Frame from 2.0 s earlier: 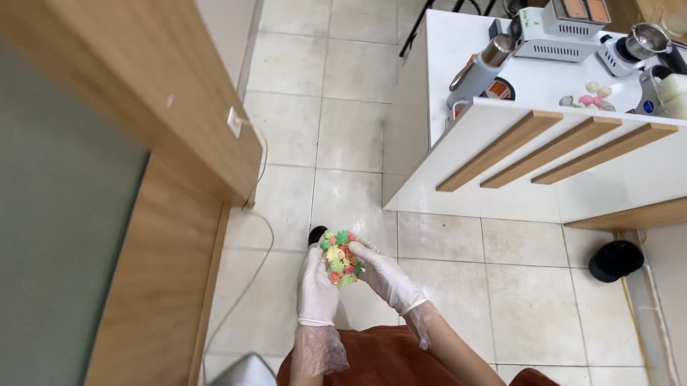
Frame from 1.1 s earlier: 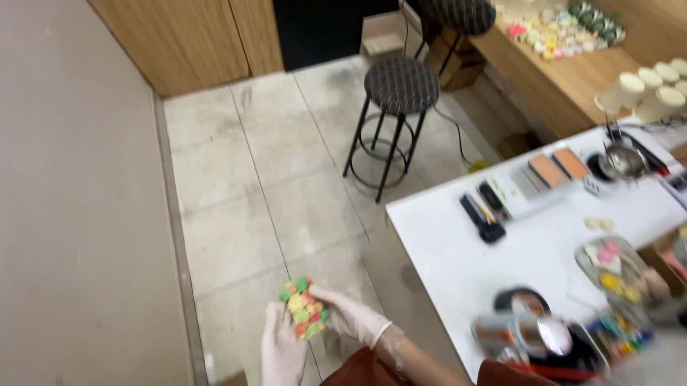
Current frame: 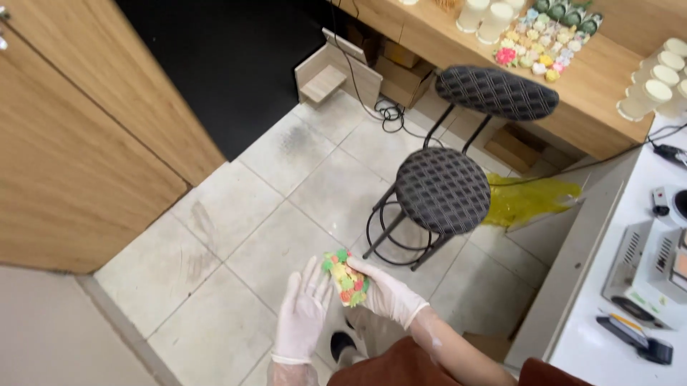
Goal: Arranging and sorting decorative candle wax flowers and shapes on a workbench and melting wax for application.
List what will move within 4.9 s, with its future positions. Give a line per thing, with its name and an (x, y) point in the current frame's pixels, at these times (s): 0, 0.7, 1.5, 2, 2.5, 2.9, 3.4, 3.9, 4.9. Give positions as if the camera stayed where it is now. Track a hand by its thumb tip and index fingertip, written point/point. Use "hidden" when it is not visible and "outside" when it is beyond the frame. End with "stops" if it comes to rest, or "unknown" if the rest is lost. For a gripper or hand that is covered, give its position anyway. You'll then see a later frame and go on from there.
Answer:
multicolored rectangular floral wax piece: (346, 278) (353, 53) (488, 14) (589, 55) (620, 58) (628, 72) (635, 76) (645, 74) (629, 85)
left hand: (292, 274)/(317, 257) (316, 106)/(333, 113) (415, 8)/(424, 25) (457, 16)/(465, 34) (519, 25)/(525, 41) (550, 23)/(559, 37) (570, 31)/(577, 44) (545, 40)/(543, 54) (508, 63)/(493, 75)
right hand: (352, 258)/(337, 260) (363, 42)/(355, 46) (501, 17)/(498, 20) (607, 60)/(601, 63) (637, 60)/(632, 63) (646, 72)/(635, 76) (649, 72)/(638, 77) (657, 69)/(647, 74) (637, 82)/(643, 91)

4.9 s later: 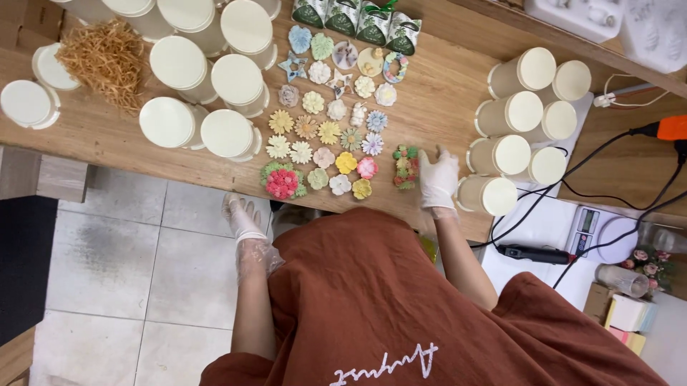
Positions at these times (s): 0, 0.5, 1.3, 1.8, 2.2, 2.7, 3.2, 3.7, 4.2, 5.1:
red wax flower cluster with green leaves: (282, 182) (281, 186) (274, 183) (277, 186) (271, 190) (271, 191) (336, 129) (465, 43) (456, 26) (473, 10)
left hand: (233, 195)/(231, 196) (255, 196)/(271, 198) (257, 195)/(275, 193) (256, 193)/(274, 194) (254, 192)/(272, 186) (245, 187)/(273, 178) (300, 134)/(321, 124) (348, 130)/(352, 126) (321, 144)/(329, 147) (317, 143)/(326, 145)
right hand: (417, 151)/(430, 149) (285, 198)/(288, 175) (278, 197)/(282, 172) (281, 194)/(287, 164) (274, 197)/(285, 166) (274, 201)/(284, 173) (343, 142)/(337, 134) (452, 56)/(444, 51) (457, 37)/(449, 39) (439, 30)/(452, 27)

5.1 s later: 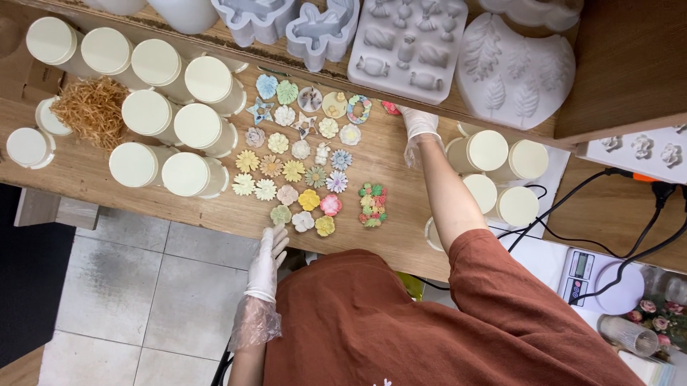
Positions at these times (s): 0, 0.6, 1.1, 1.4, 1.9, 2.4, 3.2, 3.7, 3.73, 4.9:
multicolored rectangular floral wax piece: (372, 205) (372, 205) (362, 205) (368, 198) (392, 170) (433, 118) (437, 118) (444, 114) (443, 113) (397, 134)
red wax flower cluster with green leaves: (391, 108) (380, 134) stops
left hand: (265, 229)/(282, 224) (262, 232)/(280, 227) (281, 249)/(300, 240) (282, 255)/(301, 249) (282, 254)/(301, 247) (291, 250)/(309, 243) (287, 253)/(303, 248) (286, 250)/(301, 245) (287, 250)/(302, 245) (296, 244)/(310, 241)
right hand: (393, 97)/(409, 91) (395, 123)/(416, 113) (345, 222)/(384, 190) (357, 213)/(390, 182) (396, 169)/(389, 164) (429, 126)/(438, 129) (450, 128)/(443, 104) (447, 132)/(447, 111) (445, 132)/(447, 111) (404, 147)/(398, 113)

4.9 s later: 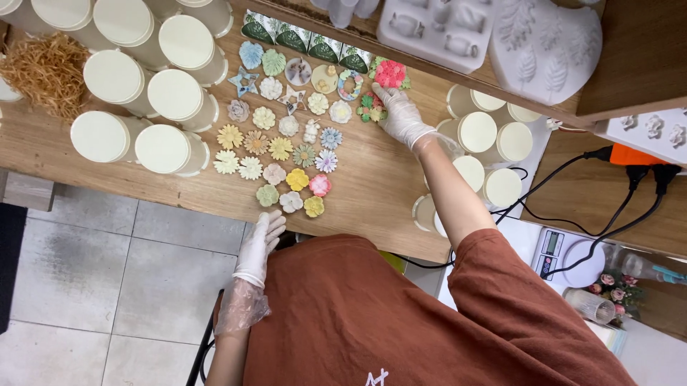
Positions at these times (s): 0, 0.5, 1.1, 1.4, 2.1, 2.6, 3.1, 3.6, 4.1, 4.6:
multicolored rectangular floral wax piece: (372, 108) (369, 107) (367, 104) (368, 103) (362, 89) (362, 89) (362, 89) hidden hidden hidden
left hand: (262, 215)/(278, 213) (267, 211)/(284, 207) (266, 213)/(283, 210) (267, 212)/(284, 209) (255, 206)/(273, 202) (199, 217)/(222, 209) outside outside outside outside
right hand: (379, 121)/(375, 84) (372, 123)/(386, 94) (366, 118)/(391, 95) (366, 118)/(391, 95) (366, 112)/(389, 85) (370, 107)/(397, 84) (261, 149)/(261, 137) outside outside unknown

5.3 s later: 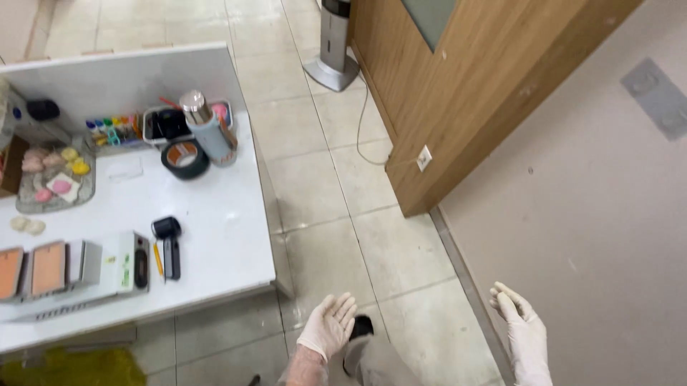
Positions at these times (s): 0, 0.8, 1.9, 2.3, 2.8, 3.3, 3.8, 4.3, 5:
left hand: (332, 294)/(349, 291) (286, 58)/(298, 56) outside/(252, 1) outside (246, 7)/(255, 14) outside outside outside outside
right hand: (503, 292)/(497, 285) (349, 39)/(343, 39) outside outside outside outside outside outside outside

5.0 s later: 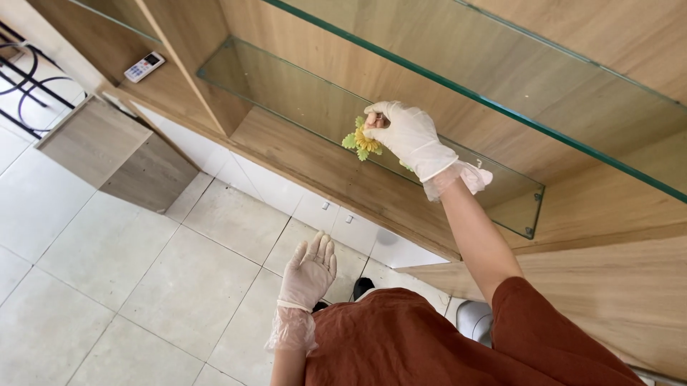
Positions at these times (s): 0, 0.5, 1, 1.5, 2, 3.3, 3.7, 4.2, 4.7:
wax sunflower with pink figurine: (366, 136) (348, 232) (277, 291) outside outside outside outside outside outside
left hand: (303, 241)/(322, 232) (327, 227)/(353, 212) (244, 314)/(261, 299) outside outside outside outside outside outside
right hand: (366, 136)/(368, 119) (360, 240)/(344, 214) (349, 219)/(337, 204) (230, 341)/(219, 331) outside outside outside outside outside

